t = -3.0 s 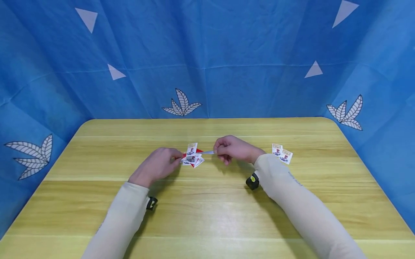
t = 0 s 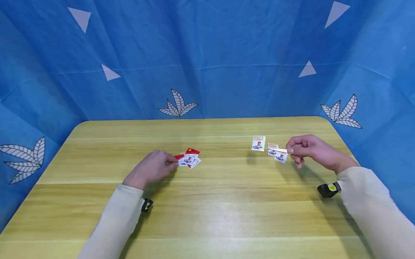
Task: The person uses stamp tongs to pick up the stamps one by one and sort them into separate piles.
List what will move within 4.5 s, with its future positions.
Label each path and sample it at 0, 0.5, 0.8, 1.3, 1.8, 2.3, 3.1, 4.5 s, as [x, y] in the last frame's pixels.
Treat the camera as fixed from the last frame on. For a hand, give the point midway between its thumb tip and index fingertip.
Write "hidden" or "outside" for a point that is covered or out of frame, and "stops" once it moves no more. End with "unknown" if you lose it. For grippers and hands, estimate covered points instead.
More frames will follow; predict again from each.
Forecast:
metal stamp tongs: [281, 150] [292, 155] [295, 157] [296, 158] [299, 160] [300, 154] [282, 143] [237, 149]
white illustrated stamp: [259, 143] [269, 148] [272, 150] [274, 153] stops
left hand: [180, 164] [180, 164] [180, 164] [180, 164] [180, 163] [180, 164] [180, 163] [191, 157]
right hand: [289, 151] [300, 156] [303, 158] [304, 160] [307, 161] [309, 158] [289, 148] [246, 151]

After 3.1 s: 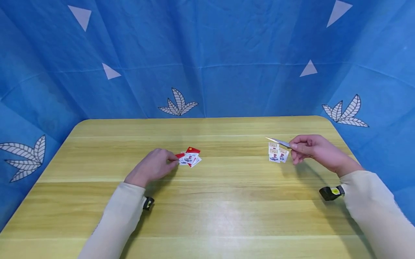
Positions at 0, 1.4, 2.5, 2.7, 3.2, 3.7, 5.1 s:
metal stamp tongs: [282, 142] [238, 148] [219, 153] [215, 153] [213, 154] [211, 154] [210, 152]
left hand: [180, 162] [192, 156] [196, 159] stops
right hand: [290, 147] [247, 150] [227, 154] [224, 154] [222, 156] [220, 156] [218, 153]

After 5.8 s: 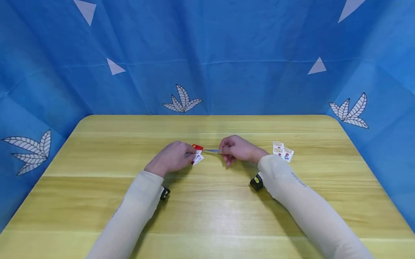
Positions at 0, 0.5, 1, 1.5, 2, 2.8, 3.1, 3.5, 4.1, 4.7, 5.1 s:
metal stamp tongs: [213, 151] [216, 149] [217, 147] [217, 149] [219, 147] [233, 148] [239, 148] [246, 149] [258, 151] [265, 153] [271, 153]
red and white flag stamp: [198, 148] [200, 148] [200, 147] [200, 148] [201, 147] [212, 147] [220, 147] [226, 148] [237, 150] [245, 155] [251, 153]
right hand: [221, 152] [224, 150] [225, 148] [225, 149] [227, 148] [240, 149] [247, 150] [255, 151] [266, 152] [274, 155] [281, 154]

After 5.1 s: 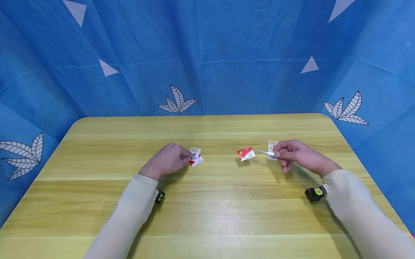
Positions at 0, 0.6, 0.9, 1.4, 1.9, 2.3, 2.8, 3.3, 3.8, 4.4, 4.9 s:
metal stamp tongs: [267, 153] [280, 151] [286, 152] [294, 155] [301, 163] [310, 170] [322, 175] [336, 181] [341, 186] [344, 182] [332, 170]
red and white flag stamp: [246, 154] [258, 150] [263, 151] [270, 154] [277, 162] [285, 168] [296, 175] [310, 178] [314, 182] stops
right hand: [276, 154] [289, 153] [294, 155] [303, 158] [310, 166] [320, 173] [331, 179] [345, 185] [350, 189] [350, 187] [340, 173]

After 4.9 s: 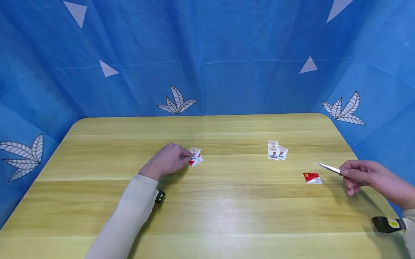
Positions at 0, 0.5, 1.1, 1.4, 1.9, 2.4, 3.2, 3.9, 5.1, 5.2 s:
metal stamp tongs: [332, 168] [311, 154] [285, 150] [273, 147] [257, 144] [245, 143] [225, 148] [215, 150] [210, 154] [210, 154]
right hand: [340, 171] [319, 160] [293, 153] [280, 150] [266, 147] [253, 146] [232, 151] [223, 153] [217, 155] [217, 154]

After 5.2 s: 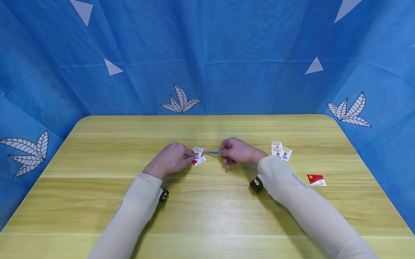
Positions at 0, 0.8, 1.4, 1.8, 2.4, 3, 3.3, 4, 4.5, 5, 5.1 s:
metal stamp tongs: [213, 153] [215, 151] [220, 147] [228, 145] [242, 145] [254, 147] [264, 144] [286, 142] [296, 143] stops
white illustrated stamp: [198, 153] [199, 152] [202, 148] [209, 146] [222, 144] [233, 146] [241, 142] [263, 141] [273, 141] stops
left hand: [197, 157] [197, 157] [195, 156] [197, 164] stops
right hand: [221, 154] [222, 152] [228, 149] [237, 147] [251, 147] [264, 149] [272, 147] [293, 145] [302, 145] stops

